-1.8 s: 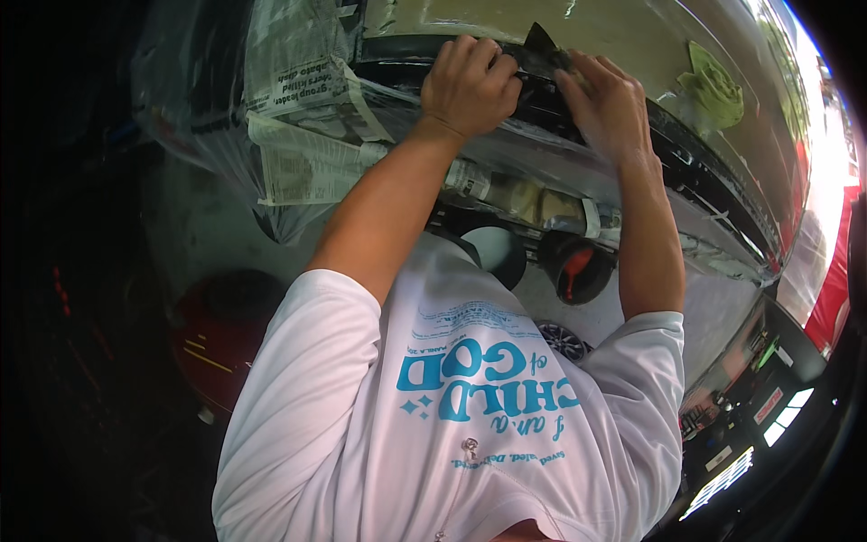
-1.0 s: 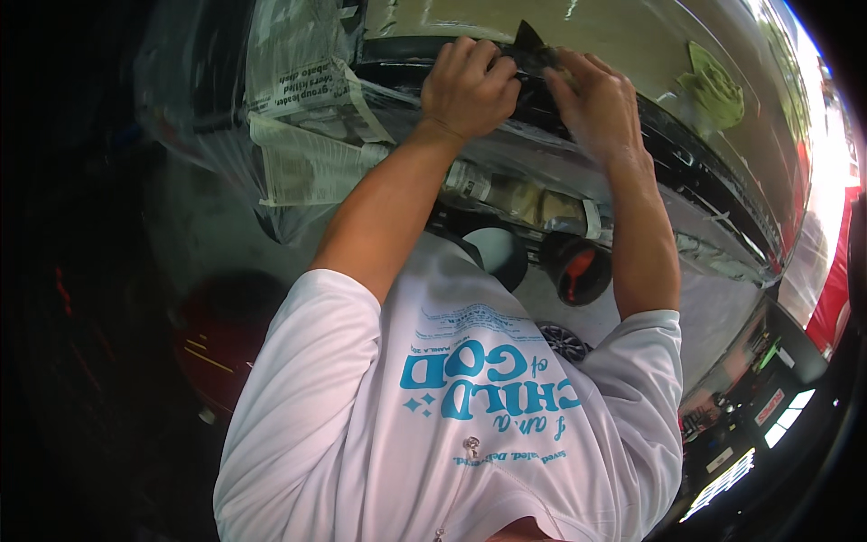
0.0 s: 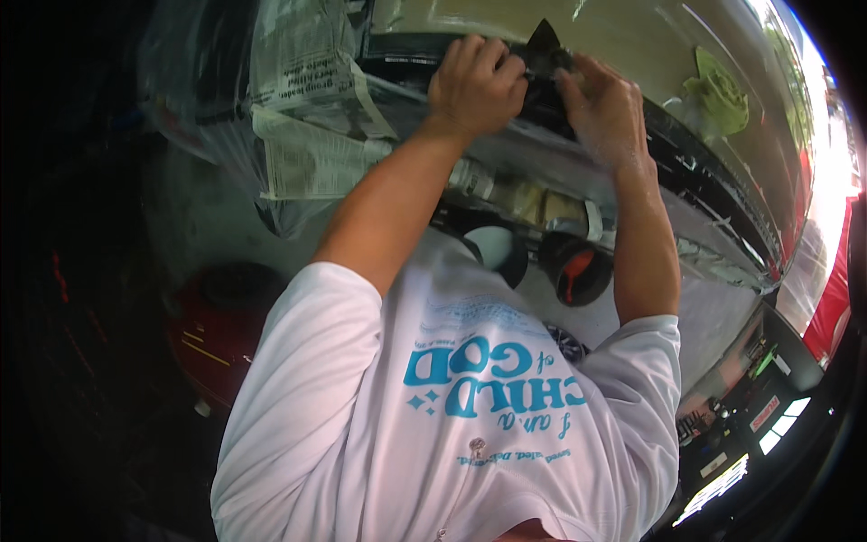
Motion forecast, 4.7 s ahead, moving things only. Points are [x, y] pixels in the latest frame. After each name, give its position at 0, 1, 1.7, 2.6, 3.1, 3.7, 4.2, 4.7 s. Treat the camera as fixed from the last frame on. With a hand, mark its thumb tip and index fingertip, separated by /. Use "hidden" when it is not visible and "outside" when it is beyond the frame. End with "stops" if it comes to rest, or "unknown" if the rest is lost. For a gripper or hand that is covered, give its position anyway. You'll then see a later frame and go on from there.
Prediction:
metal scraper with wooden handle: [558, 56] [565, 53] [566, 51] [568, 34] [556, 52] [526, 42] stops
left hand: [514, 72]/[516, 67] [519, 74]/[516, 68] [516, 75]/[518, 67] [517, 75]/[518, 69] [450, 49]/[450, 39] stops
right hand: [565, 72]/[577, 52] [569, 68]/[581, 52] [568, 65]/[582, 51] [566, 47]/[576, 42] [559, 65]/[567, 44] [532, 54]/[538, 34] stops

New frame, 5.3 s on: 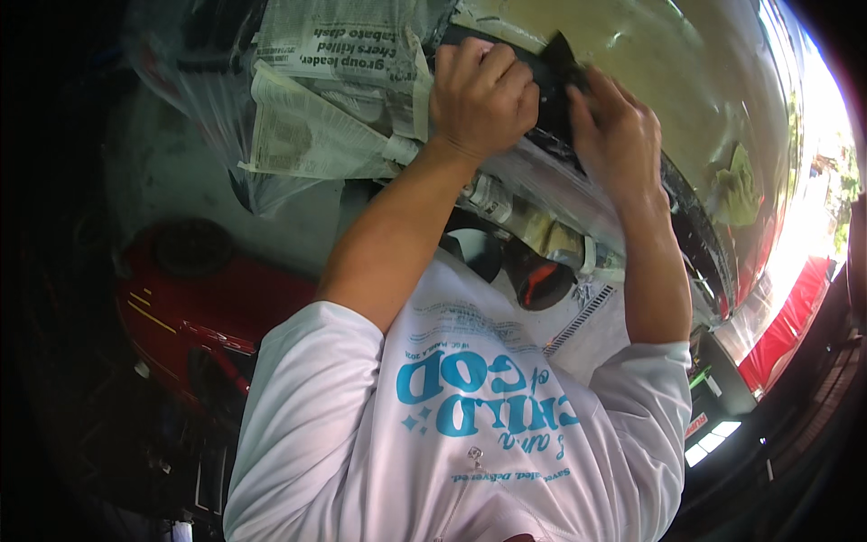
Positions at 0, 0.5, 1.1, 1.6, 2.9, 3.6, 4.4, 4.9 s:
metal scraper with wooden handle: [573, 73] [573, 74] [525, 50] [501, 38] [509, 32] [664, 264] [544, 205] [541, 185]
left hand: [519, 78]/[525, 74] [520, 79]/[524, 76] [517, 85]/[513, 82] [501, 85]/[503, 88] [507, 80]/[501, 87] [502, 73]/[499, 73] [554, 183]/[540, 196] [530, 106]/[528, 141]
right hand: [571, 88]/[579, 70] [568, 89]/[577, 68] [532, 70]/[539, 45] [508, 56]/[517, 40] [514, 26]/[524, 12] [660, 269]/[651, 254] [522, 218]/[554, 196] [512, 206]/[545, 178]

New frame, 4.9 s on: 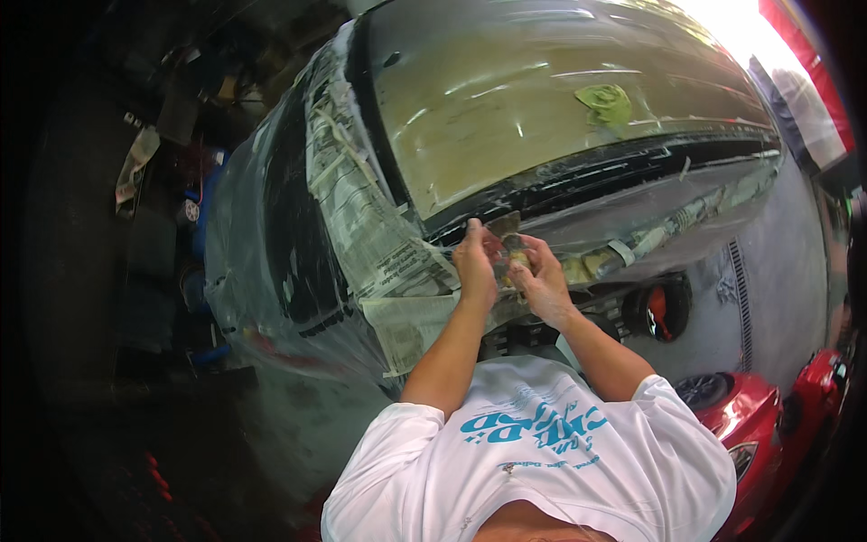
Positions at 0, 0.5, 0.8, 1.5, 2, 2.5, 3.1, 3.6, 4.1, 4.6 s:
metal scraper with wooden handle: [512, 244] [409, 234] [370, 237] [351, 211] [379, 218] [405, 226] [335, 290] [364, 274] [392, 248] [408, 261]
green cloth: [606, 103] [599, 99] [621, 122] [574, 359] [589, 349] [608, 335] [544, 149] [500, 168] [472, 192] [411, 128]
left hand: [468, 222]/[488, 235] [390, 213]/[407, 216] [354, 217]/[363, 220] [347, 189]/[356, 184] [345, 172]/[335, 165] [399, 207]/[394, 210] [332, 273]/[327, 273] [353, 260]/[352, 262] [397, 238]/[380, 243] [421, 258]/[396, 260]
right hand: [510, 265]/[513, 240] [590, 122]/[601, 98] [637, 129]/[641, 117] [575, 359]/[591, 356] [547, 352]/[556, 353] [603, 334]/[611, 322] [528, 167]/[528, 136] [481, 178]/[487, 161] [464, 215]/[452, 196] [390, 140]/[387, 127]

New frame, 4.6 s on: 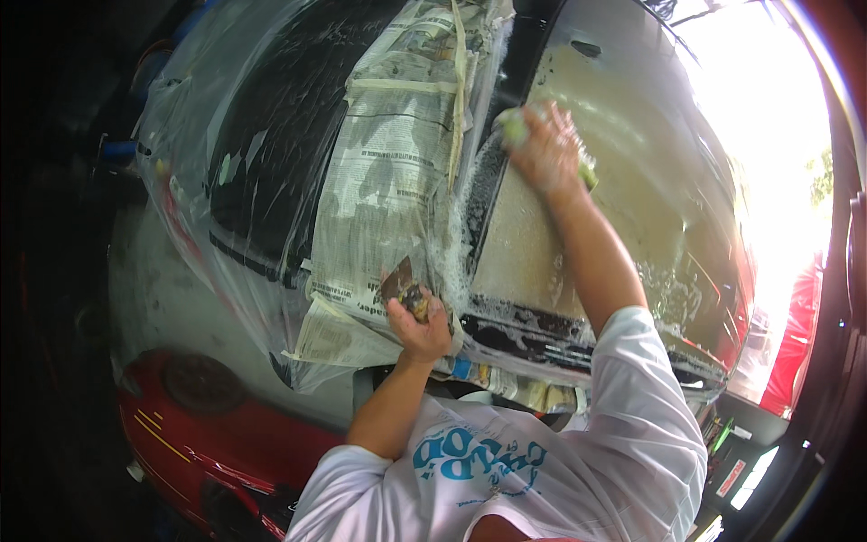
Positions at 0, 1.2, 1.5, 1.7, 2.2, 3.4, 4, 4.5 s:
metal scraper with wooden handle: [412, 295] [415, 315] [422, 295] [429, 282] [398, 248] [530, 246] [535, 283] [474, 244]
green cloth: [539, 140] [556, 39] [529, 97] [505, 174] [499, 298] [586, 346] [612, 282] [670, 327]
left hand: [429, 302]/[400, 283] [434, 326]/[384, 307] [444, 301]/[422, 287] [448, 291]/[417, 267] [418, 252]/[395, 238] [540, 239]/[555, 241] [543, 236]/[556, 228] [451, 192]/[469, 202]
right hand: [509, 129]/[519, 110] [546, 48]/[558, 32] [525, 105]/[530, 85] [501, 177]/[505, 158] [494, 287]/[501, 270] [542, 274]/[564, 259] [576, 235]/[595, 224] [657, 292]/[682, 277]

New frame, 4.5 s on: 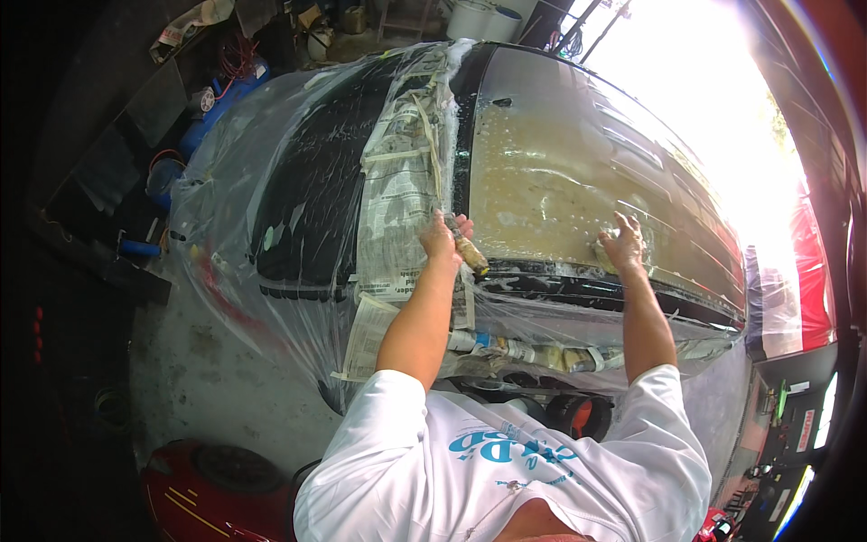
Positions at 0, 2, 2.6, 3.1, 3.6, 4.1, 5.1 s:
metal scraper with wooden handle: [461, 241] [477, 253] [514, 128] [493, 89] [492, 86] [488, 84] [505, 82]
green cloth: [616, 243] [587, 242] hidden hidden hidden hidden hidden
left hand: [437, 210]/[450, 215] [487, 284]/[465, 270] [437, 294]/[426, 283] [439, 306]/[427, 297] [439, 308]/[427, 300] stops
right hand: [599, 229]/[612, 212] [471, 242]/[472, 235] [503, 113]/[530, 102] [483, 84]/[503, 68] [480, 83]/[496, 67] [477, 86]/[487, 67] [493, 76]/[511, 58]

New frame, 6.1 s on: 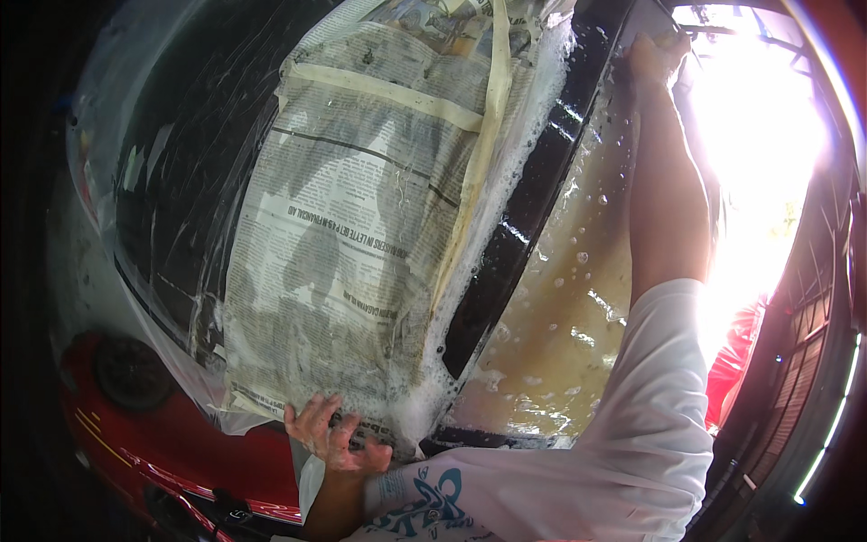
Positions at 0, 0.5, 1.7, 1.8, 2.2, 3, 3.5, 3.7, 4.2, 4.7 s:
metal scraper with wooden handle: [653, 51] [656, 65] [650, 46] [647, 51] [672, 65] [649, 50] [656, 49] [652, 46] [647, 40] [637, 50]
right hand: [637, 37]/[671, 32] [647, 39]/[686, 45] [637, 37]/[674, 32] [634, 40]/[669, 32] [650, 49]/[686, 55] [636, 42]/[670, 40] [642, 36]/[679, 29] [642, 38]/[678, 26] [632, 33]/[668, 20] [621, 49]/[655, 31]

